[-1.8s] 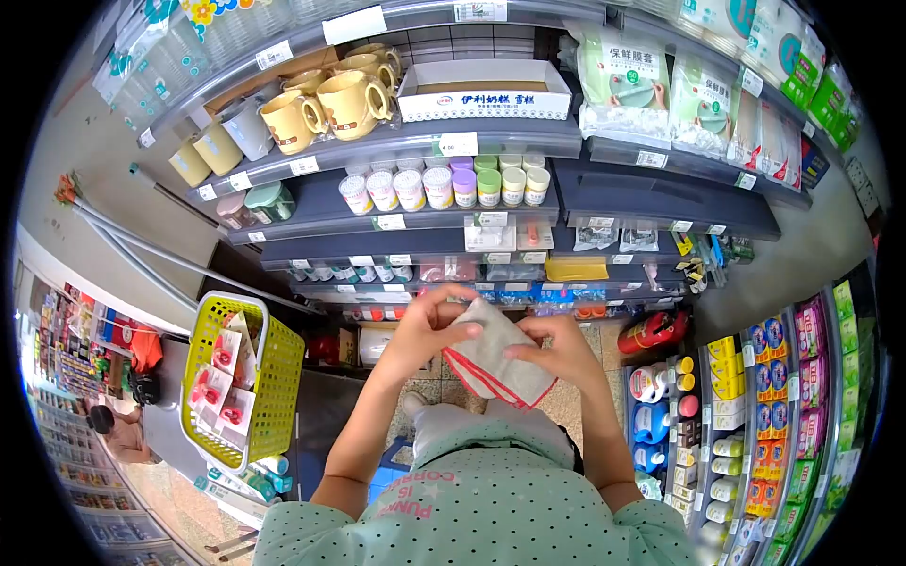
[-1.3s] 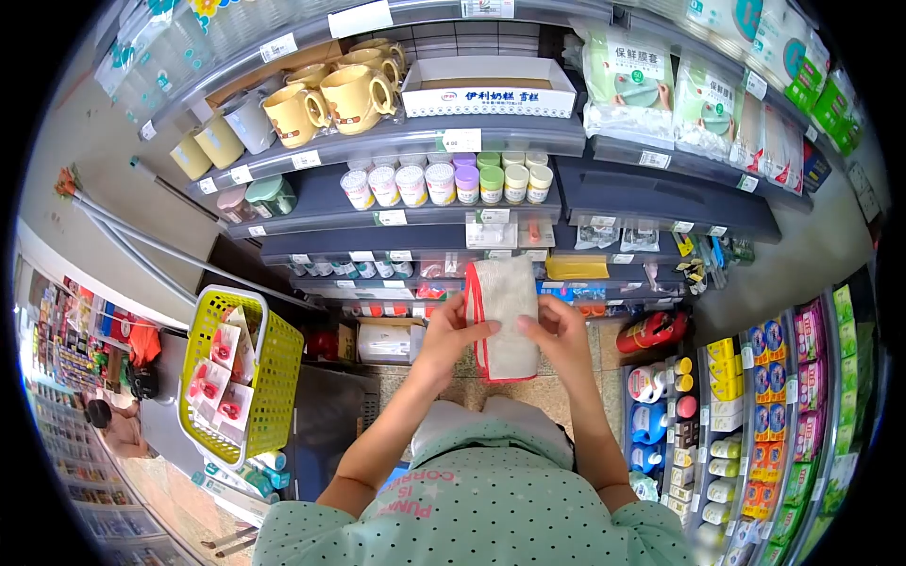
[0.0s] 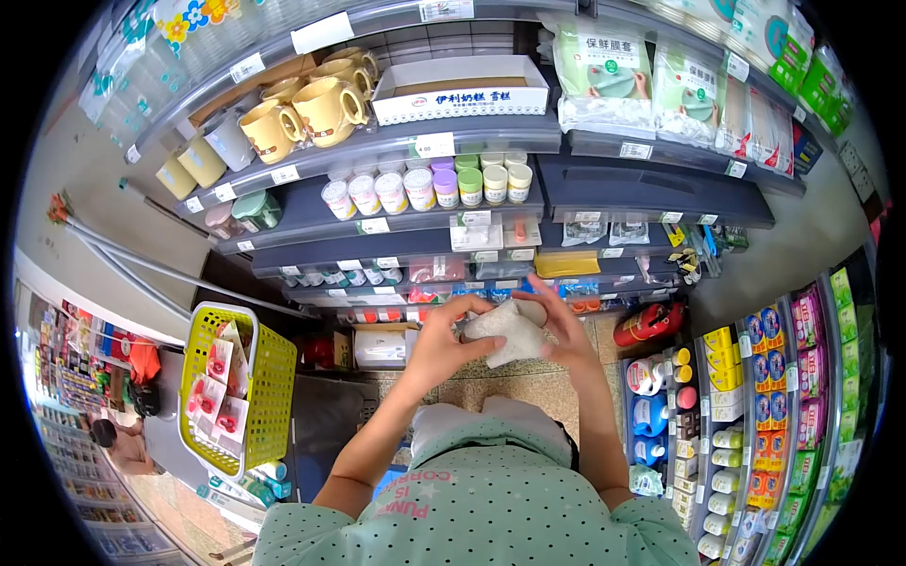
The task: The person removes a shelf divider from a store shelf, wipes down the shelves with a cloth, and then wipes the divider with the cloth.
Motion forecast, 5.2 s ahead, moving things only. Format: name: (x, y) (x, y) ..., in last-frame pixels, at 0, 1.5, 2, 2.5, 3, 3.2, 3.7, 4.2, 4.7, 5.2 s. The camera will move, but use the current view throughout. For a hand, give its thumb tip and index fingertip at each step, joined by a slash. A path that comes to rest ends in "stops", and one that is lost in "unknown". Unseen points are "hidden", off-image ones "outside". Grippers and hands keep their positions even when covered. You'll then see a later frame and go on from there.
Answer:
white cloth with red trim: (507, 331) (550, 186) (552, 188) (547, 183) stops
left hand: (500, 344)/(493, 318) (456, 286)/(453, 268) (478, 283)/(480, 268) (508, 255)/(514, 241) (587, 206)/(591, 185) (585, 190)/(584, 168) (576, 182)/(576, 164) (571, 176)/(570, 169) (569, 175)/(563, 171) (573, 179)/(576, 178)
right hand: (533, 347)/(528, 286) (546, 200)/(543, 183) (544, 206)/(538, 191) (572, 215)/(574, 182) (636, 197)/(640, 176) (639, 187)/(639, 169) (632, 179)/(634, 170) (632, 176)/(633, 173) (636, 185)/(632, 184) (650, 184)/(648, 184)

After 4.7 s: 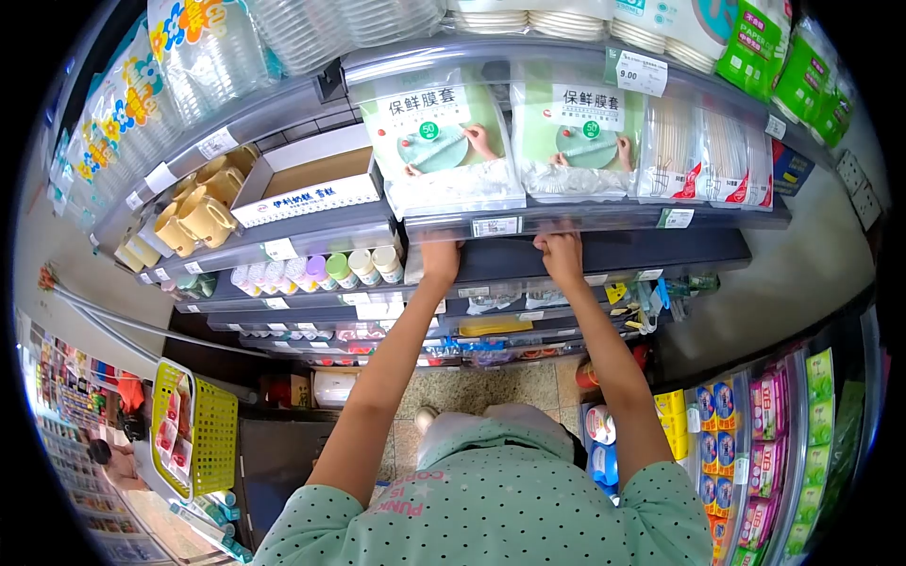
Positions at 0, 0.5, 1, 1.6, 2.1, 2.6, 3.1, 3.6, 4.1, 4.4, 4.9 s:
gray translucent shelf divider: hidden (512, 259) (518, 269) (491, 303) (396, 345) (262, 384) (183, 401) (174, 398) (177, 392) (181, 389) (184, 390)
left hand: (461, 242)/(455, 237) (460, 249)/(463, 248) (474, 274)/(477, 272) (436, 329)/(439, 319) (344, 363)/(334, 357) (228, 405)/(221, 405) (184, 436)/(181, 440) (188, 426)/(186, 430) (195, 421)/(187, 423) (191, 419)/(174, 421) (181, 409)/(166, 410)
right hand: (542, 247)/(536, 246) (554, 248)/(549, 249) (564, 283)/(564, 280) (553, 320)/(549, 316) (454, 335)/(454, 329) (298, 365)/(297, 359) (189, 361)/(187, 360) (169, 361)/(168, 361) (173, 356)/(172, 361) (179, 355)/(166, 360) (170, 376)/(150, 362)

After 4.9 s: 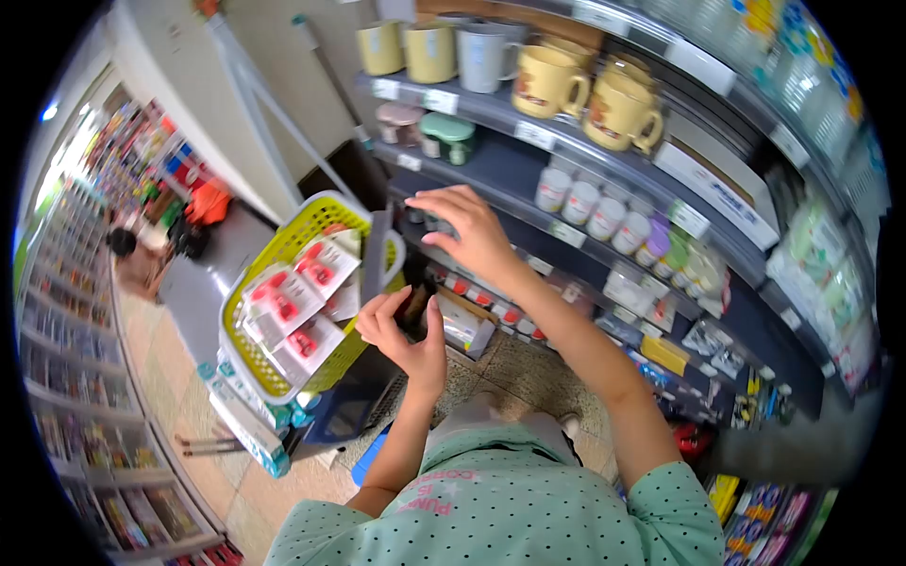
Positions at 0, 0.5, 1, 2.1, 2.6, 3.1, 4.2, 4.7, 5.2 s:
gray translucent shelf divider: hidden hidden hidden hidden hidden (784, 359) (689, 324) (471, 351) (296, 412)
left hand: (432, 301)/(406, 292) (616, 327)/(619, 311) (711, 381)/(722, 370) (761, 332)/(763, 322) (761, 325)/(761, 322) (767, 337)/(767, 336) (634, 349)/(637, 343) (393, 400)/(385, 401) (243, 417)/(233, 412)
right hand: (428, 241)/(412, 202) (639, 301)/(641, 293) (725, 367)/(732, 357) (792, 363)/(796, 363) (793, 363)/(796, 364) (800, 381)/(803, 382) (740, 339)/(751, 334) (569, 338)/(579, 331) (341, 430)/(340, 424)

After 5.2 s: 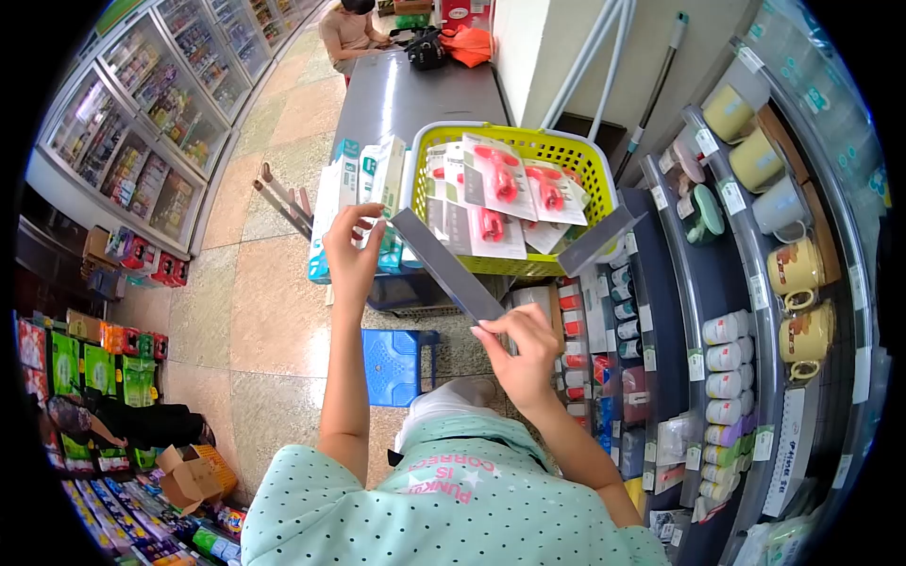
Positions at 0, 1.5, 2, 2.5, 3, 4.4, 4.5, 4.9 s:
white cloth with red trim: (708, 507) (708, 507) (708, 507) (708, 507) (708, 507) outside outside outside
gray translucent shelf divider: (450, 275) (435, 219) stops
left hand: (384, 223)/(381, 210) (410, 204)/(400, 170) (595, 320)/(616, 268) (671, 471)/(704, 456) (668, 535)/(685, 531) outside outside outside
right hand: (477, 330)/(489, 328) (452, 278)/(470, 262) (597, 324)/(613, 318) (682, 473)/(692, 476) (668, 560)/(671, 562) outside outside outside

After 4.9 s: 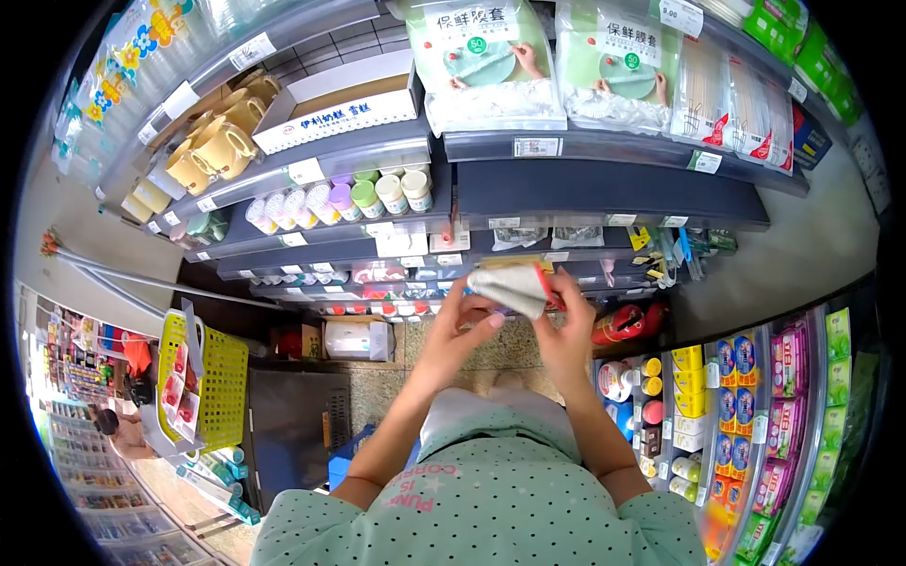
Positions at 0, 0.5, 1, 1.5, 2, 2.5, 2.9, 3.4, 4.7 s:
white cloth with red trim: (512, 289) (517, 312) (515, 310) (510, 328) (498, 282) (490, 227) (492, 226) (513, 222) (506, 218)
left hand: (497, 321)/(482, 274) (514, 356)/(493, 282) (506, 346)/(468, 281) (492, 347)/(492, 326) (469, 322)/(444, 273) (461, 329)/(436, 292) (454, 339)/(430, 304) (472, 350)/(456, 317) (547, 271)/(522, 243)
right hand: (532, 305)/(534, 281) (511, 358)/(524, 333) (524, 357)/(561, 298) (528, 347)/(504, 339) (511, 294)/(494, 273) (472, 243)/(462, 236) (479, 247)/(462, 238) (503, 252)/(486, 242) (518, 249)/(509, 241)

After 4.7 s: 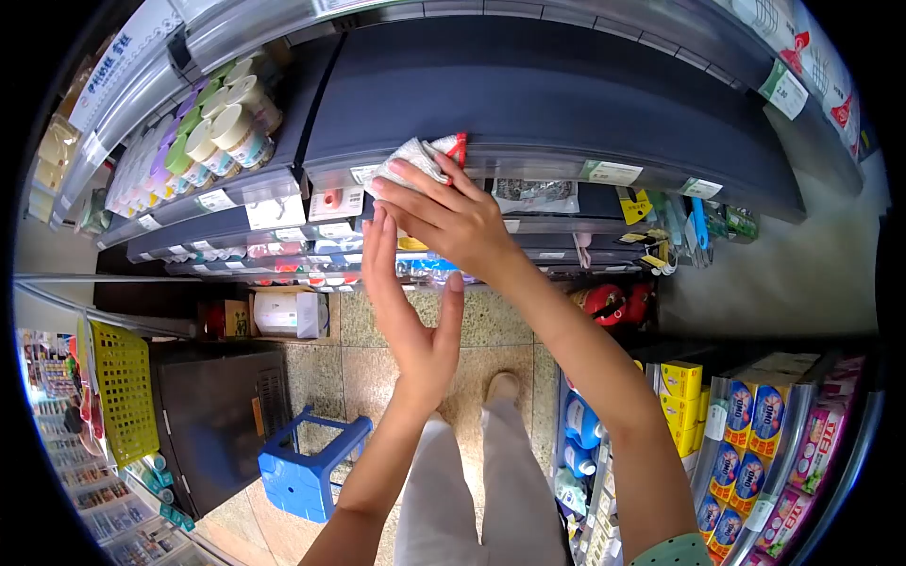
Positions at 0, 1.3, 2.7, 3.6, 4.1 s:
white cloth with red trim: (416, 166) (616, 183) (729, 207) (785, 219) (799, 224)
left hand: (450, 273)/(386, 219) (581, 247)/(558, 179) (682, 256)/(701, 197) (692, 246)/(727, 198) (689, 246)/(720, 197)
right hand: (407, 223)/(387, 208) (589, 213)/(586, 189) (718, 229)/(735, 193) (779, 224)/(798, 213) (798, 223)/(809, 222)

